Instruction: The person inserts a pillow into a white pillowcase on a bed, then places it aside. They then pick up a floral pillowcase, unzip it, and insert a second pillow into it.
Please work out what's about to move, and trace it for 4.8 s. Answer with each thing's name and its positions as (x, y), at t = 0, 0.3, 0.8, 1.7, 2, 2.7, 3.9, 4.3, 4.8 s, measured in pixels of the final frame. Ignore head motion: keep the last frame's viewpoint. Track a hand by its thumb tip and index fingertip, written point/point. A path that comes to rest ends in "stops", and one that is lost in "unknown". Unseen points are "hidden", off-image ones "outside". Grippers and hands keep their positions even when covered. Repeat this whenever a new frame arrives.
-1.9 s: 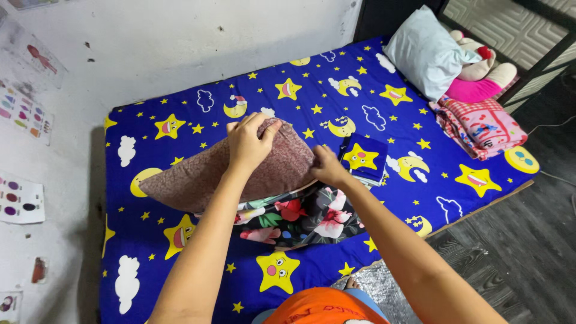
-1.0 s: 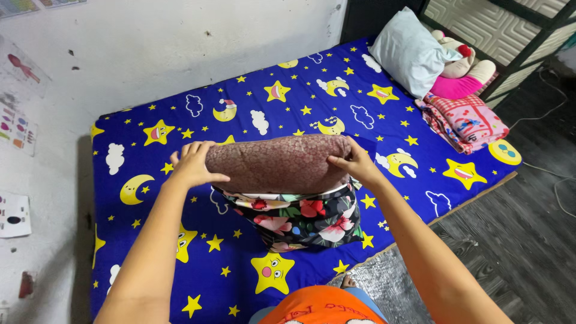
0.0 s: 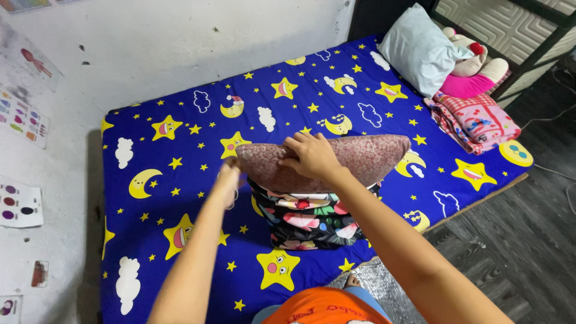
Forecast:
mauve patterned pillow: (320, 169) (321, 167) (332, 160) (300, 148) (289, 163) (314, 191) (335, 161) (328, 171) (327, 172)
black floral pillowcase: (311, 218) (308, 216) (312, 216) (225, 184) (206, 187) (238, 197) (214, 187) (263, 218) (273, 228)
left hand: (240, 159)/(244, 158) (254, 172)/(248, 167) (255, 173)/(249, 168) (231, 117)/(229, 116) (252, 132)/(250, 132) (258, 172)/(255, 161) (145, 169)/(145, 172) (245, 162)/(243, 164) (323, 167)/(304, 142)
right hand: (281, 164)/(288, 147) (287, 156)/(293, 149) (303, 124)/(312, 128) (371, 119)/(367, 131) (312, 141)/(319, 118) (308, 170)/(313, 165) (387, 115)/(396, 113) (349, 136)/(357, 134) (319, 140)/(322, 135)

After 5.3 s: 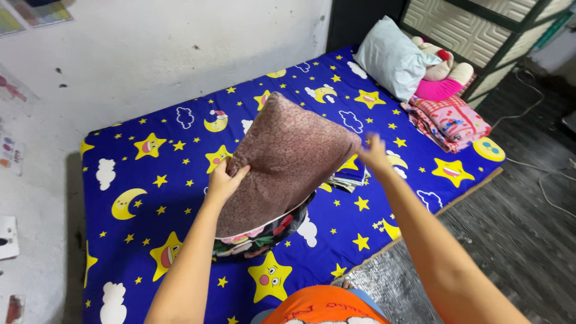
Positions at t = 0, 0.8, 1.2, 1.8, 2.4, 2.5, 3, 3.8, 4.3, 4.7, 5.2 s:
mauve patterned pillow: (281, 171) (237, 189) (225, 185) (241, 194) (236, 200) (237, 199) (230, 202) (215, 197) (213, 185) (255, 178) (275, 211)
black floral pillowcase: (265, 236) (265, 236) (265, 236) (265, 236) (315, 202) (316, 202) (310, 202) (330, 193) (327, 180) (348, 146) (325, 156)
left hand: (248, 168)/(239, 161) (199, 192)/(177, 170) (169, 159)/(129, 144) (258, 165)/(237, 144) (262, 171)/(261, 158) (262, 172)/(259, 158) (263, 179)/(253, 165) (186, 163)/(184, 165) (177, 149)/(175, 150) (186, 175)/(189, 179) (268, 190)/(255, 159)
right hand: (354, 148)/(365, 132) (308, 162)/(313, 154) (301, 135)/(304, 134) (267, 157)/(271, 150) (317, 188)/(318, 174) (316, 187)/(318, 179) (332, 181)/(335, 179) (369, 175)/(374, 176) (332, 143)/(339, 149) (317, 97)/(323, 106) (262, 137)/(272, 139)

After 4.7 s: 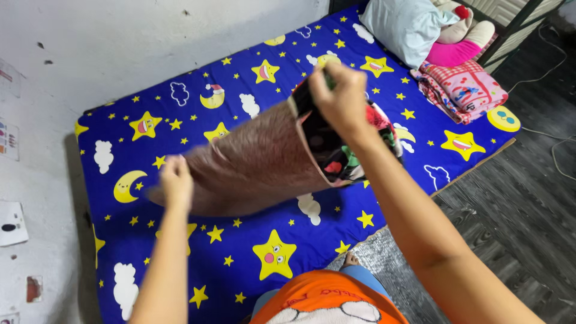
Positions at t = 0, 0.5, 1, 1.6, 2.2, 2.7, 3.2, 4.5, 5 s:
mauve patterned pillow: (252, 162) (274, 195) (270, 194) (241, 184) (232, 183) (227, 183) (237, 182) (312, 193) (312, 202)
black floral pillowcase: (347, 140) (325, 146) (326, 153) (337, 145) (331, 178) (339, 178) (344, 176) (456, 275) (470, 302)
left hand: (182, 159)/(185, 163) (266, 173)/(251, 142) (264, 166)/(249, 151) (202, 160)/(181, 150) (190, 165)/(172, 153) (175, 171)/(149, 157) (188, 163)/(162, 149) (332, 147)/(318, 124) (335, 156)/(321, 133)
right hand: (316, 72)/(323, 81) (257, 118)/(268, 120) (252, 117)/(266, 123) (361, 92)/(362, 105) (324, 148)/(331, 139) (370, 128)/(371, 130) (371, 125)/(376, 125) (529, 249)/(525, 249) outside

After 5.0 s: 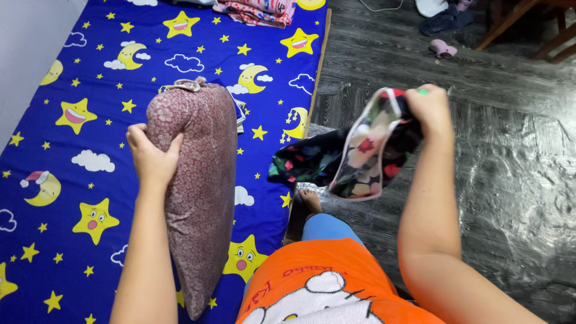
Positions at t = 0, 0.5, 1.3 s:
black floral pillowcase: (356, 151) (361, 166) (319, 181)
left hand: (181, 136)/(145, 127) (191, 138)/(157, 130) (182, 141)/(147, 132)
right hand: (410, 94)/(411, 96) (368, 126)/(374, 124) (318, 125)/(321, 116)

